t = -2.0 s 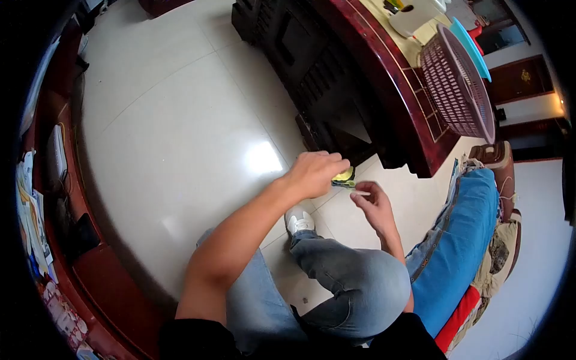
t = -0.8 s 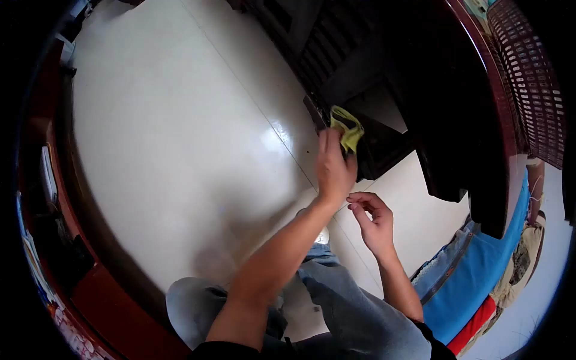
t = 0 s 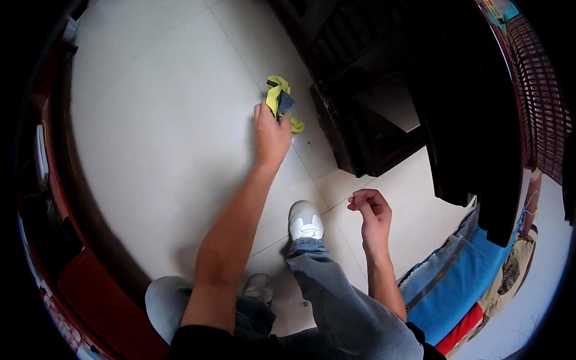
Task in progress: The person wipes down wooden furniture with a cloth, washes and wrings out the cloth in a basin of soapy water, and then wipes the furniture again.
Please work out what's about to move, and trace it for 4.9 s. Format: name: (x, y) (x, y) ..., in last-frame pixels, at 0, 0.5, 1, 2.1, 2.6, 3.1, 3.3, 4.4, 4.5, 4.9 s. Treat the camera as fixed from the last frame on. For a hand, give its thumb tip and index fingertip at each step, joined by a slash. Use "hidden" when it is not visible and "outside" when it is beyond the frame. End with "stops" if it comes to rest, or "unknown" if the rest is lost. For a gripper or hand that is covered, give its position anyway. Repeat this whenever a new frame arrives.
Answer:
yellow and gray cloth: (281, 101) (344, 161) (314, 108) (365, 159) (414, 211) (426, 191) (433, 180) (419, 159) (438, 145) (392, 175)
left hand: (286, 116)/(277, 101) (349, 182)/(335, 157) (321, 122)/(319, 120) (354, 181)/(358, 150) (401, 227)/(408, 214) (364, 188)/(364, 172) (368, 186)/(366, 152) (375, 155)/(361, 162) (375, 156)/(360, 162) (384, 157)/(370, 162)
right hand: (360, 198)/(355, 194) (362, 199)/(358, 196) (366, 189)/(362, 186) (383, 194)/(379, 187) (409, 210)/(408, 203) (430, 173)/(420, 165) (436, 180)/(431, 170) (416, 167)/(423, 153) (435, 150)/(442, 141) (387, 187)/(396, 170)

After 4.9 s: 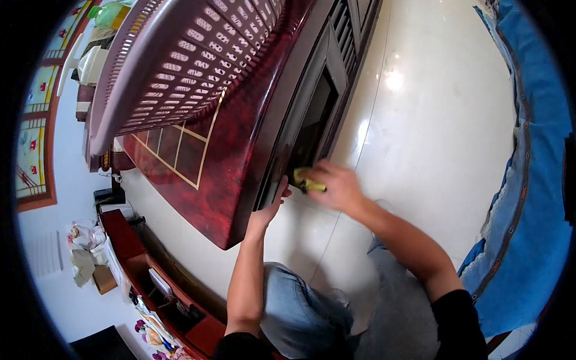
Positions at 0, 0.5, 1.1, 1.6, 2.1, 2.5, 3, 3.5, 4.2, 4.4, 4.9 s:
yellow and gray cloth: (307, 181) (332, 120) (311, 194) (302, 110) (290, 147) (331, 54) (271, 225) (267, 221) (324, 69) (351, 58) (349, 82)
left hand: (285, 178)/(287, 186) (283, 180)/(285, 184) (277, 184)/(282, 179) (224, 199)/(211, 184) (242, 212)/(232, 187) (236, 210)/(197, 195) (204, 219)/(199, 191) (238, 243)/(242, 236) (301, 239)/(295, 231) (317, 229)/(309, 223) (341, 203)/(337, 202)
right hand: (313, 191)/(306, 174) (334, 85)/(320, 92) (307, 165)/(298, 169) (300, 134)/(305, 93) (303, 150)/(294, 126) (320, 61)/(326, 41) (280, 235)/(269, 227) (267, 231)/(265, 216) (318, 92)/(330, 62) (344, 66)/(349, 64) (346, 93)/(350, 84)

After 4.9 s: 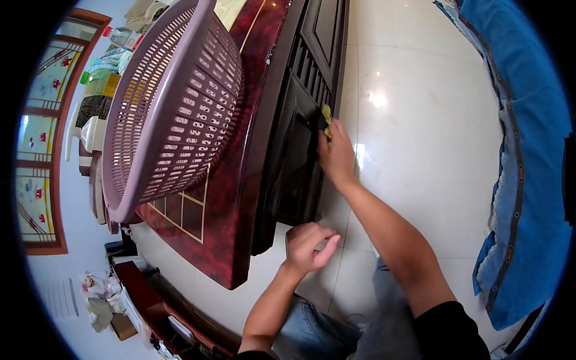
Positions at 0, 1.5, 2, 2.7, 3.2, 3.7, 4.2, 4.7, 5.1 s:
yellow and gray cloth: (325, 121) (332, 126) (321, 228) (340, 251) (462, 165) hidden hidden hidden hidden
left hand: (334, 235)/(330, 236) (298, 221)/(297, 221) (311, 221)/(310, 220) (332, 227)/(332, 222) (344, 305)/(344, 293) unknown
right hand: (323, 132)/(326, 122) (328, 125)/(335, 124) (317, 227)/(322, 222) (328, 231)/(325, 219) (502, 132)/(437, 128) unknown

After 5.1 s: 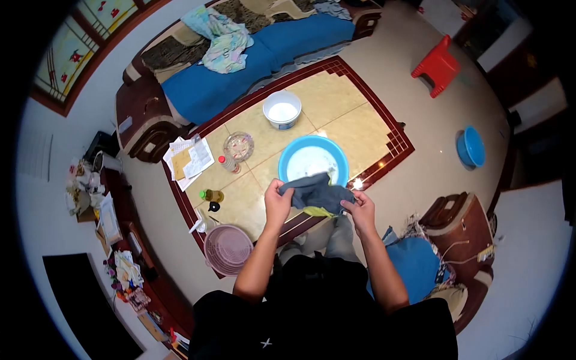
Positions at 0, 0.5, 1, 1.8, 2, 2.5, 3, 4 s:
yellow and gray cloth: (316, 195) (321, 168) (312, 160) (316, 179) (316, 178) (317, 179) (314, 171) hidden
left hand: (291, 188)/(287, 190) (302, 167)/(300, 169) (309, 172)/(302, 161) (314, 190)/(312, 192) (312, 189)/(313, 193) (312, 189)/(313, 192) (312, 176)/(309, 166) (315, 185)/(315, 188)
right hand: (342, 202)/(347, 193) (342, 173)/(342, 168) (326, 169)/(323, 151) (325, 185)/(327, 188) (324, 185)/(328, 188) (325, 187)/(329, 188) (318, 175)/(314, 166) (325, 182)/(328, 184)

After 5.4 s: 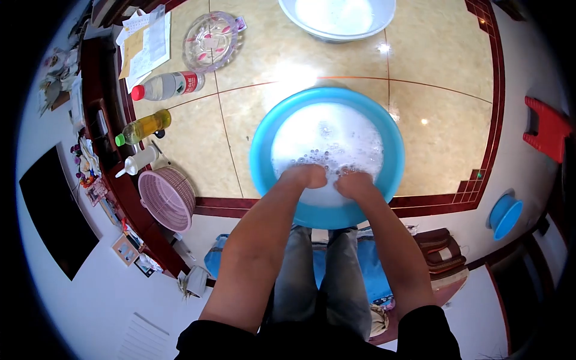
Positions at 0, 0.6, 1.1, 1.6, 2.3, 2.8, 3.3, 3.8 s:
yellow and gray cloth: hidden (354, 163) (361, 149) (356, 153) (342, 162) (350, 160) (337, 158) (301, 174)
left hand: (320, 181)/(319, 178) (322, 181)/(318, 177) (326, 181)/(322, 176) (327, 179)/(324, 175) (330, 177)/(323, 166) (326, 179)/(327, 168) (326, 171)/(330, 151) (290, 192)/(287, 162)
right hand: (336, 184)/(340, 175) (376, 152)/(374, 144) (354, 143)/(337, 144) (359, 158)/(347, 158) (357, 159)/(348, 156) (329, 166)/(319, 165) (351, 155)/(355, 151) (325, 161)/(326, 140)

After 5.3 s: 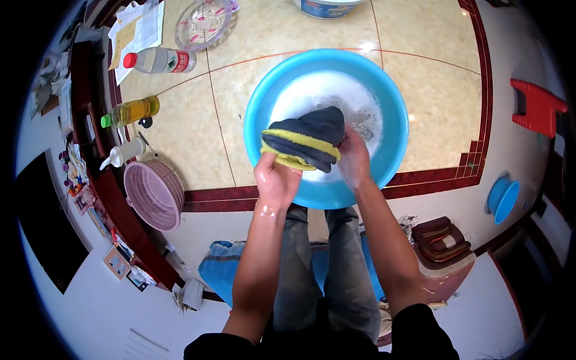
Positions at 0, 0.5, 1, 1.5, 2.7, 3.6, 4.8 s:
yellow and gray cloth: (304, 139) (312, 140) (323, 140) (347, 149) (330, 127) (348, 150) (343, 158)
left hand: (275, 143)/(289, 122) (303, 142)/(313, 124) (326, 157)/(319, 129) (331, 157)/(338, 120) (307, 129)/(309, 123) (347, 165)/(341, 152) (347, 180)/(350, 166)
right hand: (344, 125)/(331, 121) (321, 153)/(334, 144) (356, 134)/(341, 138) (370, 118)/(356, 133) (362, 125)/(342, 126) (377, 116)/(360, 128) (355, 125)/(331, 137)

